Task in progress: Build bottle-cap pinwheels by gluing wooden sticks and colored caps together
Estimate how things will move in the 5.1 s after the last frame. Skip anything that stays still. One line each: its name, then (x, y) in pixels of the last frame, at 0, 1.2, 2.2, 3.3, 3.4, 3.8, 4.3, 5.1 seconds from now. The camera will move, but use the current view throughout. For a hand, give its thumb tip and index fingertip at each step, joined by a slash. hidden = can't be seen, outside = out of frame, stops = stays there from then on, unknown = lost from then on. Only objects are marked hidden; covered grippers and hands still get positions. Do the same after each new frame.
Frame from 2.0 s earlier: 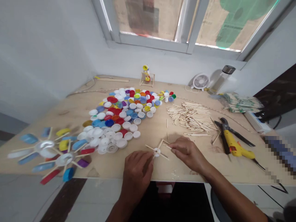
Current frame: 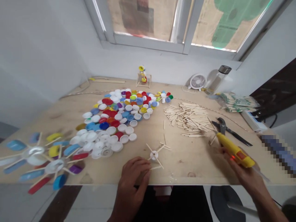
yellow hot glue gun: (234, 150) (179, 176) (180, 180) stops
short wooden stick: (155, 168) (149, 161) stops
left hand: (148, 173)/(152, 171) (143, 166)/(147, 163) (142, 170)/(145, 166) (141, 170)/(144, 166) (140, 170)/(144, 166) (141, 169)/(145, 166) (140, 169)/(144, 165) (141, 171)/(146, 166)
right hand: (222, 158)/(220, 151) (175, 184)/(183, 189) (175, 186)/(185, 193) stops

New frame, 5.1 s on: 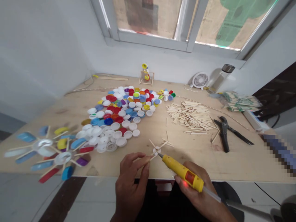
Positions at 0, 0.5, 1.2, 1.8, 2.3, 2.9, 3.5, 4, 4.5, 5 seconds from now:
yellow hot glue gun: (182, 172) (181, 174) (234, 145) (231, 141) stops
short wooden stick: (153, 157) (153, 158) (158, 159) (163, 160) (168, 157) (168, 148) (162, 150) stops
left hand: (145, 165)/(150, 160) (144, 164)/(147, 161) (149, 163)/(146, 162) (159, 164)/(158, 164) (163, 164)/(164, 163) (147, 163)/(149, 157) (149, 157)/(156, 152) (149, 156)/(155, 152) (149, 157)/(155, 152) (156, 161)/(159, 151)
right hand: (177, 178)/(187, 185) (177, 179)/(187, 186) (233, 152)/(230, 146) (240, 153)/(238, 140) (171, 166)/(169, 162) (169, 153)/(169, 154) (166, 151)/(164, 155) (166, 152)/(165, 157) (167, 152)/(165, 156) (166, 153)/(164, 154)

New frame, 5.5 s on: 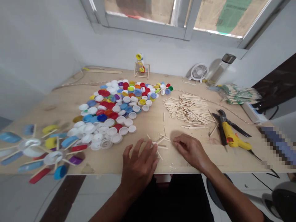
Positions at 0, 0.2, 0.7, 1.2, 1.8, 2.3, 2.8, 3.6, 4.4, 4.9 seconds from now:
yellow hot glue gun: (231, 135) (231, 135) (231, 135) (231, 135) (231, 135) (231, 135) (231, 135) (239, 137) (180, 178) (181, 176)
short wooden stick: (163, 147) (163, 147) (163, 148) (163, 153) (162, 156) (160, 157) stops
short wooden stick: hidden hidden hidden hidden hidden (175, 135) (164, 163) (153, 153) stops
left hand: (156, 157)/(158, 147) (156, 157)/(159, 147) (146, 156)/(148, 151) (143, 143)/(148, 144) (145, 162)/(147, 160) (141, 161)/(145, 156) (154, 167)/(162, 161) (149, 160)/(151, 157) stops
right hand: (175, 143)/(173, 145) (173, 143)/(171, 145) (171, 139)/(171, 142) (171, 139)/(170, 141) (170, 139)/(170, 141) (179, 141)/(179, 144) (188, 153)/(186, 153) (235, 144)/(234, 137) (176, 178)/(180, 182) (178, 175)/(180, 180)

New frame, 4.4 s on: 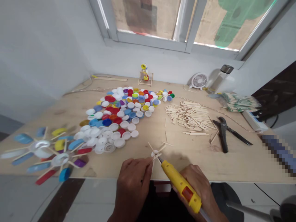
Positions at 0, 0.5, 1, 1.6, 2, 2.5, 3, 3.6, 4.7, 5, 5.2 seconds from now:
yellow hot glue gun: (180, 184) (182, 182) (178, 183) (179, 183) (178, 184) (198, 172) (235, 146) (230, 143) stops
short wooden stick: (156, 157) (156, 157) (155, 158) (155, 158) (155, 159) (152, 160) (155, 159) (160, 169) (174, 157) (163, 156) (161, 156)
left hand: (149, 164)/(154, 162) (150, 164)/(155, 163) (150, 164)/(154, 163) (149, 165)/(154, 163) (150, 165)/(154, 163) (149, 165)/(152, 164) (153, 165)/(153, 162) (158, 174)/(159, 172) (146, 173)/(149, 167) (144, 163)/(149, 159) (144, 161)/(150, 158)
right hand: (177, 184)/(180, 189) (178, 181)/(181, 187) (178, 182)/(180, 189) (177, 183)/(179, 188) (177, 184)/(180, 189) (194, 174)/(193, 171) (235, 152)/(232, 146) (239, 157)/(237, 144) (172, 159)/(172, 162) (167, 157)/(166, 160) (164, 156)/(162, 159)

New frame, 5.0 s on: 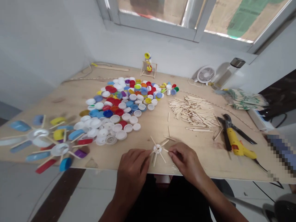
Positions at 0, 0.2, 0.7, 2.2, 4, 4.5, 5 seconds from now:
yellow hot glue gun: (235, 142) (235, 142) (235, 142) (235, 142) (233, 141) (240, 151) (207, 187)
short wooden stick: (163, 158) (162, 158) (162, 158) (165, 154) (157, 156) stops
short wooden stick: (170, 139) (170, 139) (170, 139) (170, 139) (166, 168) (167, 163) (167, 164)
left hand: (147, 157)/(152, 153) (147, 155)/(153, 152) (147, 155)/(153, 152) (159, 161)/(162, 148) (177, 172)/(174, 169) (175, 170)/(174, 160) (170, 171)/(168, 165)
right hand: (171, 152)/(169, 155) (168, 151)/(165, 153) (167, 150)/(164, 153) (184, 149)/(181, 149) (244, 153)/(240, 142) (233, 157)/(232, 150) (198, 191)/(197, 185)

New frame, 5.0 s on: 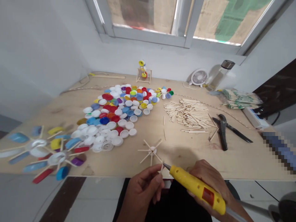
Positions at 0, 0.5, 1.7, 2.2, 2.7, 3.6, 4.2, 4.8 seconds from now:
yellow hot glue gun: (197, 187) (194, 186) (198, 180) (221, 154) (233, 140) (227, 141) stops
short wooden stick: (162, 168) (161, 167) (164, 165) (162, 167) (163, 168) (164, 170) (168, 153) (159, 151)
right hand: (190, 192)/(190, 187) (191, 191)/(189, 185) (192, 182)/(195, 184) (216, 156)/(215, 150) (232, 148)/(230, 139) (166, 177)/(162, 176) (166, 157)/(167, 161) (162, 151)/(160, 154)

